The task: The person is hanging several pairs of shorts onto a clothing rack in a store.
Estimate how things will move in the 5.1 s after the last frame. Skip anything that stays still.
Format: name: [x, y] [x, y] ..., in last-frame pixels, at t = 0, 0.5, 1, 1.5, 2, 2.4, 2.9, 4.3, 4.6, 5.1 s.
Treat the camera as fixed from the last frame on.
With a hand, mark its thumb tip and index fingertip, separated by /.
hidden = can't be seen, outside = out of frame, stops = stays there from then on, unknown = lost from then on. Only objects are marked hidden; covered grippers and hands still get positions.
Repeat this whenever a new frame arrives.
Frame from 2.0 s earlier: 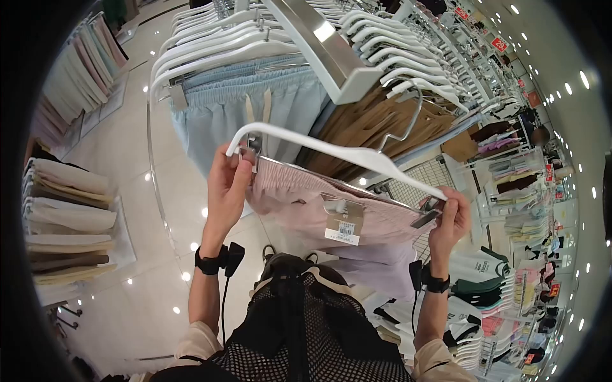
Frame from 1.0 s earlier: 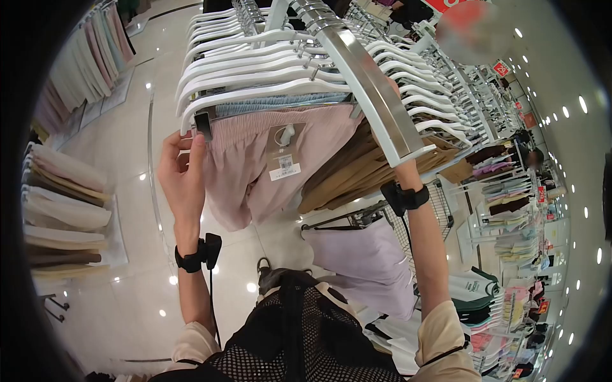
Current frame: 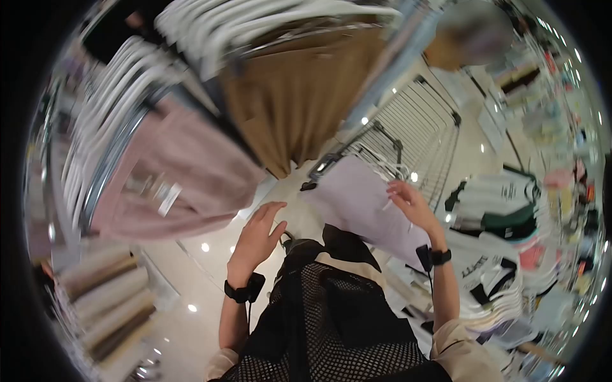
lavender shorts with white waistband: [363, 205] [363, 205] [376, 212] [415, 190] [371, 209] [387, 208] [396, 214] [270, 263] [299, 267] [404, 194]
left hand: [286, 226]/[284, 205] [359, 176]/[360, 164] [358, 170]/[359, 163] [366, 173]/[371, 155] [336, 202]/[342, 184] [374, 175]/[369, 160] [389, 174]/[380, 163] [232, 266]/[229, 250] [253, 240]/[256, 222] [367, 165]/[367, 159]
right hand: [394, 198]/[391, 186] [395, 177]/[396, 181] [403, 183]/[402, 187] [436, 182]/[441, 172] [402, 197]/[401, 197] [409, 200]/[408, 207] [430, 201]/[427, 197] [332, 267]/[330, 258] [380, 290]/[376, 285] [447, 182]/[445, 179]

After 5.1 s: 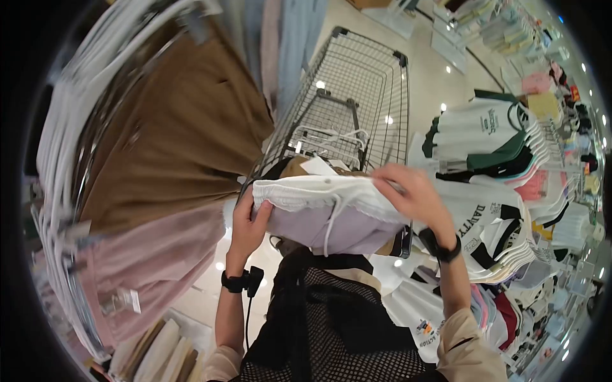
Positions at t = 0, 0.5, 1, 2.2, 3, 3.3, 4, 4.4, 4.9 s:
lavender shorts with white waistband: [330, 212] [327, 203] [324, 205] [323, 207] [328, 200] [338, 206] [349, 265] [381, 261] [392, 253]
white clip hanger: [331, 138] [327, 137] [325, 142] [324, 142] [342, 130] [336, 162] [341, 219] [360, 212] [371, 202]
left hand: [268, 200]/[269, 189] [273, 195]/[266, 189] [271, 195]/[263, 196] [271, 199]/[261, 197] [278, 186]/[272, 179] [292, 198]/[288, 186] [322, 270]/[320, 250] [359, 268]/[362, 253] [367, 253]/[372, 234]
right hand: [379, 183]/[376, 178] [341, 140]/[347, 133] [333, 150]/[340, 144] [325, 150]/[329, 147] [354, 131]/[358, 123] [383, 169]/[384, 161] [391, 234]/[386, 227] [397, 221]/[391, 212] [403, 234]/[393, 187]

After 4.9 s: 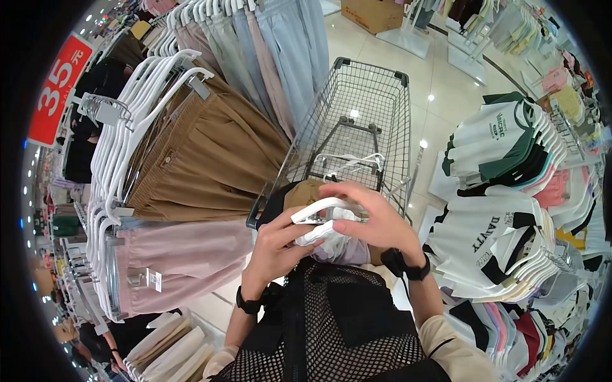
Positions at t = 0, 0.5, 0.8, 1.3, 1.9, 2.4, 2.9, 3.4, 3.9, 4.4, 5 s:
white clip hanger: [330, 205] [328, 207] [353, 198] [359, 206] [351, 221] [351, 211] [373, 198] [364, 199] [359, 203] [353, 223] [351, 215]
left hand: [317, 244]/[317, 228] [320, 235]/[320, 218] [308, 233]/[308, 222] [315, 234]/[314, 221] [320, 233]/[320, 206] [328, 229]/[327, 208] [317, 230]/[318, 216] [320, 239]/[319, 226] [317, 240]/[316, 228] [321, 242]/[323, 230] [320, 247]/[314, 228]
right hand: [334, 225]/[327, 188] [330, 224]/[325, 203] [354, 216]/[352, 193] [367, 217]/[357, 197] [356, 234]/[350, 208] [360, 221]/[358, 196] [378, 208]/[374, 186] [374, 206]/[364, 191] [377, 210]/[373, 205] [361, 230]/[359, 218] [357, 232]/[353, 216]

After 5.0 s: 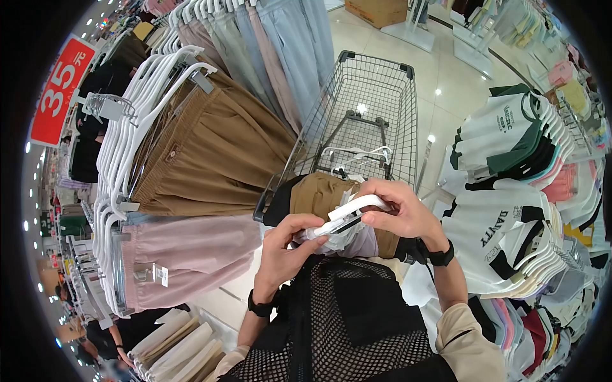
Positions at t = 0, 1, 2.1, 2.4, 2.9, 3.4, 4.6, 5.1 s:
lavender shorts with white waistband: [351, 239] [357, 241] [354, 243] [353, 244] [326, 229] [316, 228] [327, 217] [326, 214]
white clip hanger: [356, 205] [349, 212] [341, 218] [331, 216] [308, 190] [290, 185] [313, 176] [319, 174]
left hand: [325, 239]/[319, 218] [325, 240]/[315, 226] [327, 242]/[316, 227] [327, 228]/[322, 217] [275, 218]/[271, 219] [258, 216]/[261, 213] [340, 175]/[329, 166] [345, 174]/[342, 171]
right hand: [363, 222]/[358, 206] [350, 226]/[346, 212] [345, 232]/[342, 217] [336, 224]/[322, 186] [360, 204]/[362, 203] [344, 218]/[346, 200] [357, 224]/[356, 207] [356, 211]/[357, 209]

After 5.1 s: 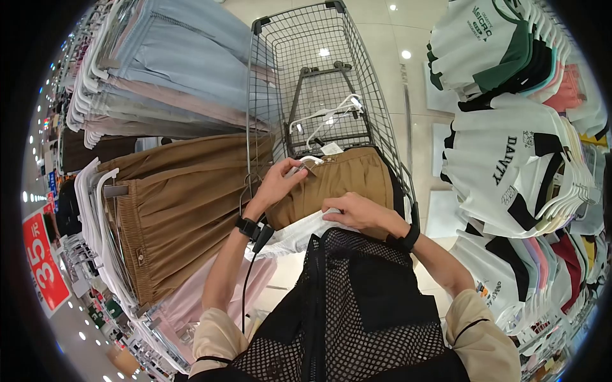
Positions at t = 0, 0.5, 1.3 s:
white clip hanger: [277, 186] [282, 190] [282, 201]
left hand: [304, 173]/[302, 168] [310, 183]/[308, 174] [313, 193]/[315, 198]
right hand: [327, 219]/[329, 214] [328, 212]/[329, 201] [329, 217]/[336, 211]

